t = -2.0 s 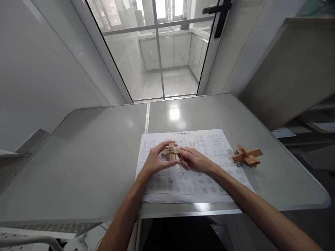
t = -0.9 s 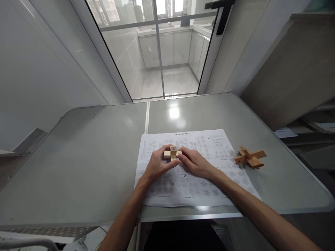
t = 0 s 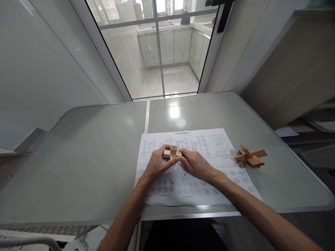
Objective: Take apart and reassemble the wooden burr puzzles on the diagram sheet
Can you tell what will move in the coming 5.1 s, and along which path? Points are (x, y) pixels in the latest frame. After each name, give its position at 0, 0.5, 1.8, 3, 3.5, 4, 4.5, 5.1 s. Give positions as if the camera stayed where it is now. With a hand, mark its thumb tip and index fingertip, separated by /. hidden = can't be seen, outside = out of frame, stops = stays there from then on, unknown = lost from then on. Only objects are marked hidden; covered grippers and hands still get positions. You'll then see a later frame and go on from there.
left hand: (179, 156)/(175, 152) (179, 156)/(175, 153) (176, 150)/(174, 156) (170, 142)/(172, 166) (166, 142)/(173, 159) (178, 155)/(175, 141) (183, 158)/(176, 141) (184, 159)/(175, 139)
right hand: (178, 155)/(178, 160) (178, 155)/(179, 160) (176, 157)/(178, 161) (176, 158)/(176, 159) (177, 156)/(177, 156) (181, 152)/(179, 152) (180, 155)/(180, 156) (180, 156)/(176, 142)

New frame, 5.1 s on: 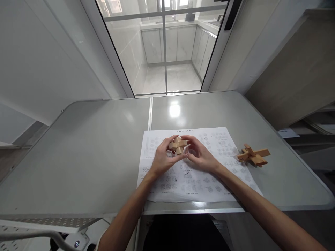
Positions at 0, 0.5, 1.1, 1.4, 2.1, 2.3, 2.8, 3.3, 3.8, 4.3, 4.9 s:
small light wooden burr puzzle: (178, 145) (177, 145) (178, 142) (179, 141) (179, 141) (179, 141) (178, 134) (179, 142) (180, 144) (180, 147) (179, 147)
left hand: (188, 155)/(179, 136) (172, 138)/(181, 145) (179, 142)/(182, 146) (181, 143)/(180, 143) (182, 144)/(180, 145) (182, 144)/(180, 144) (172, 137)/(172, 134) (183, 149)/(175, 134) (185, 152)/(177, 135) (188, 155)/(182, 137) (186, 154)/(184, 140)
right hand: (184, 153)/(180, 138) (182, 149)/(183, 141) (184, 146)/(181, 149) (185, 144)/(184, 148) (185, 145)/(184, 149) (185, 146)/(183, 149) (189, 138)/(190, 141) (185, 146)/(187, 147) (191, 138)/(188, 143) (187, 143)/(190, 151) (184, 149)/(192, 155)

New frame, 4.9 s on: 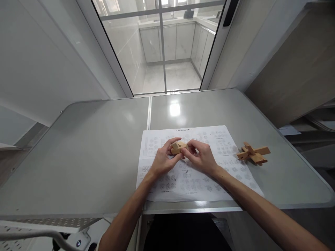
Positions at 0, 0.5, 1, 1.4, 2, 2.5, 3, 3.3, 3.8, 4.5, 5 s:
small light wooden burr puzzle: (178, 147) (179, 148) (177, 146) (177, 145) (178, 143) (176, 144) (175, 146) (174, 147) (144, 142) (141, 143) (141, 143)
larger brown wooden cross puzzle: (253, 154) (253, 154) (253, 154) (253, 154) (253, 154) (253, 154) (253, 154) (253, 154) (253, 154) (253, 153) (243, 148)
left hand: (184, 154)/(182, 139) (183, 155)/(179, 139) (183, 150)/(175, 140) (177, 144)/(169, 137) (173, 144)/(172, 144) (174, 143)/(170, 140) (183, 152)/(175, 137) (182, 152)/(174, 140) (153, 143)/(142, 138) (149, 140)/(139, 130) (197, 139)/(197, 132)
right hand: (183, 149)/(191, 155) (181, 152)/(191, 158) (184, 147)/(191, 153) (188, 143)/(188, 148) (186, 143)/(186, 140) (182, 146)/(181, 143) (188, 141)/(183, 142) (188, 141)/(185, 142) (189, 143)/(185, 145) (258, 157)/(259, 148) (261, 152)/(257, 150)

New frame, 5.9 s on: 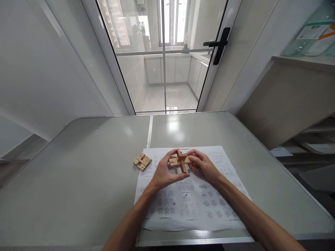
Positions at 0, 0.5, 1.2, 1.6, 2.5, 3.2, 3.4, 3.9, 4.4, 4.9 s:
right hand: (189, 156)/(186, 158) (186, 156)/(185, 158) (187, 157)/(185, 160) (186, 159)/(185, 162) (188, 157)/(185, 161) (192, 153)/(188, 155) (191, 155)/(186, 159) (186, 162)/(183, 164) stops

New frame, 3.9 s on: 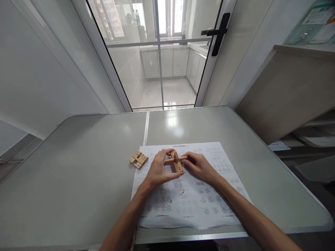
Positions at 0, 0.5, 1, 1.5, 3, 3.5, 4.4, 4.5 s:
left hand: (182, 174)/(176, 152) (183, 175)/(176, 152) (184, 175)/(179, 155) (184, 175)/(178, 155) (174, 166)/(183, 153) (174, 180)/(185, 155) (183, 183)/(182, 151) (184, 183)/(181, 151)
right hand: (182, 160)/(179, 161) (184, 160)/(181, 163) (183, 159)/(180, 160) (183, 159)/(181, 162) (182, 167)/(176, 172) (182, 174)/(182, 182) (183, 163)/(180, 166) (183, 163)/(179, 165)

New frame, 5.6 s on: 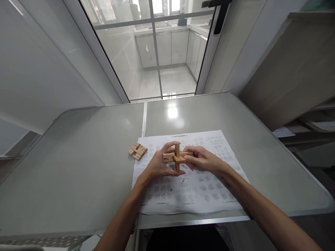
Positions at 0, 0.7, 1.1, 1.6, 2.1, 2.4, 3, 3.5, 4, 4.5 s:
larger brown wooden cross puzzle: (176, 158) (178, 157) (179, 157) (180, 158) (185, 166) (182, 162) (184, 157) (186, 163) (166, 143) (169, 151)
brown slotted wooden puzzle piece: hidden hidden hidden hidden (193, 160) (188, 152) (183, 146) (195, 135) (186, 144) (178, 161)
left hand: (185, 176)/(180, 145) (187, 173)/(181, 143) (185, 171)/(182, 144) (187, 176)/(184, 144) (189, 182)/(192, 151) (190, 178)/(188, 148) (185, 166)/(184, 154) (184, 169)/(187, 161) (172, 148)/(164, 141) (170, 143)/(167, 151)
right hand: (182, 158)/(186, 162) (185, 167)/(179, 150) (185, 166)/(176, 146) (184, 162)/(179, 145) (186, 148)/(182, 141) (190, 154)/(179, 141) (187, 145)/(182, 139) (205, 131)/(192, 135) (181, 151)/(185, 138) (175, 169)/(172, 150)

